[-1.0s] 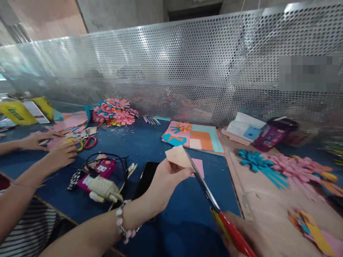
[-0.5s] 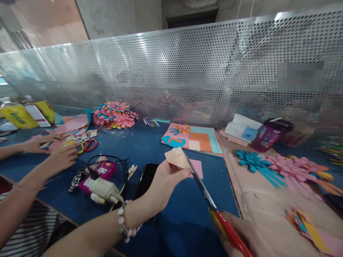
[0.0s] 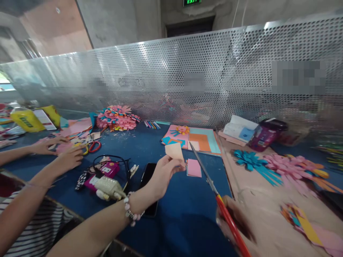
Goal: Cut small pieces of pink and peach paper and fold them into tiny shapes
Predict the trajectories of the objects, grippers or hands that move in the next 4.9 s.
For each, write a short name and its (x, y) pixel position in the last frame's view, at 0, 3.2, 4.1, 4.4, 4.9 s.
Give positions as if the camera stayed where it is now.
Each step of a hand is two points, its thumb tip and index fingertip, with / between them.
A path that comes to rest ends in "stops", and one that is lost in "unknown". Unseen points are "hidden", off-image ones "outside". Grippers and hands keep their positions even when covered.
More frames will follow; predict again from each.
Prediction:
scissors with red and yellow handles: (218, 198) (226, 187) (219, 187) stops
folded peach paper piece: (175, 152) (182, 155) (187, 163) stops
left hand: (182, 161)/(184, 161) (186, 158)/(187, 160) (191, 168)/(192, 166) stops
right hand: (214, 214)/(223, 220) (231, 197)/(227, 194) (228, 200)/(219, 197) stops

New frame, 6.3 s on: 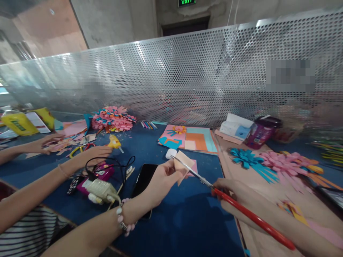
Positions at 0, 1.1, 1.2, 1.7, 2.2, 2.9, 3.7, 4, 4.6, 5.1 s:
left hand: (186, 169)/(188, 167) (187, 169)/(189, 166) (187, 169)/(189, 166) (187, 169)/(189, 164) (187, 170)/(189, 167) (187, 171)/(189, 167) (180, 164)/(183, 172) stops
right hand: (227, 200)/(216, 199) (226, 200)/(216, 199) (226, 199)/(216, 199) (225, 199)/(217, 200) (224, 201)/(219, 202) (226, 201)/(222, 204) (226, 202)/(225, 205) (226, 203)/(226, 206) stops

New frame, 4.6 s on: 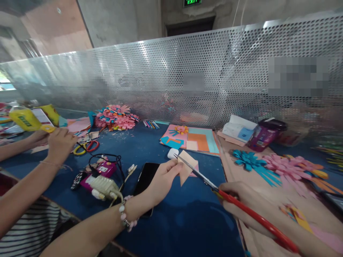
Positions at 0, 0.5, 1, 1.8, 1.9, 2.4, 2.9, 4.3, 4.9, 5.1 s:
scissors with red and yellow handles: (219, 191) (219, 191) (219, 192) (217, 191) (221, 183) (206, 196) stops
folded peach paper piece: (185, 166) (186, 166) (185, 167) (182, 169) (176, 167) (156, 149) (164, 148) (181, 161) (178, 157) (180, 160)
left hand: (182, 164)/(186, 171) (182, 163)/(186, 171) (182, 163)/(187, 172) (181, 163)/(186, 170) (175, 158)/(183, 163) (155, 144)/(159, 148) (167, 148)/(171, 148) (180, 159)/(182, 157) (176, 154)/(178, 155) (178, 156)/(181, 159)
right hand: (227, 202)/(230, 208) (224, 200)/(230, 207) (226, 202)/(231, 209) (216, 194)/(224, 208) (216, 186)/(225, 198) (217, 209)/(217, 200) (172, 159)/(174, 155) (211, 173)/(209, 170) (182, 159)/(184, 166) (181, 163)/(186, 168)

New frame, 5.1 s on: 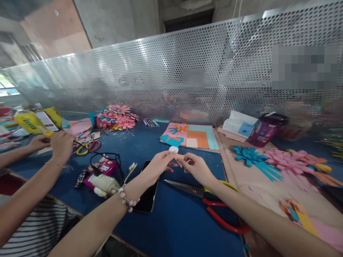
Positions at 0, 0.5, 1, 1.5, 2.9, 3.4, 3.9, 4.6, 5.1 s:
left hand: (176, 154)/(180, 156) (176, 152)/(180, 156) (177, 153)/(181, 156) (177, 153)/(180, 155) (179, 160)/(175, 146) (181, 162)/(179, 151) (177, 155)/(179, 153) (179, 155)/(182, 154) (183, 159)/(184, 155)
right hand: (180, 160)/(185, 165) (181, 160)/(184, 164) (185, 155)/(183, 162) (185, 155)/(182, 160) (182, 160)/(182, 152) (185, 159)/(181, 154) (188, 163)/(178, 157) (181, 161)/(178, 160) (184, 156)/(184, 158)

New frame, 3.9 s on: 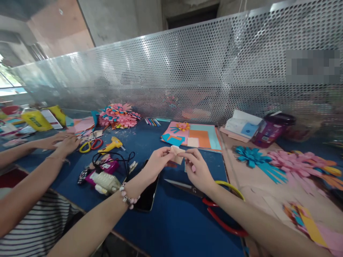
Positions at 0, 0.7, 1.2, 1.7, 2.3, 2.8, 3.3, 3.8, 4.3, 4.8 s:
left hand: (177, 154)/(180, 153) (179, 155)/(182, 154) (183, 158)/(184, 155) (183, 158)/(184, 157) (178, 157)/(181, 155) (178, 156)/(179, 154) stops
right hand: (188, 163)/(179, 157) (181, 161)/(178, 160) (184, 156)/(184, 157) (183, 155)/(184, 156) (181, 158)/(183, 160) (180, 158)/(178, 160) (180, 158)/(179, 162) stops

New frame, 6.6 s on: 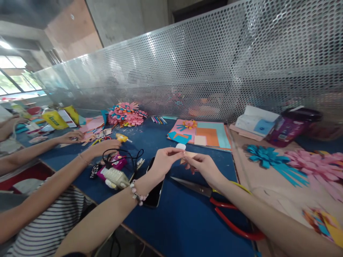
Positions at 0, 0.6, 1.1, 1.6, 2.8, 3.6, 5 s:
folded peach paper piece: (189, 155) (190, 155) (190, 155) (190, 156) (190, 156) (184, 148) (185, 158)
right hand: (185, 157)/(182, 162) (183, 158)/(182, 166) (183, 159)/(183, 167) (183, 159)/(182, 167) (183, 161)/(181, 167) (187, 155)/(185, 159) (191, 154)/(188, 152)

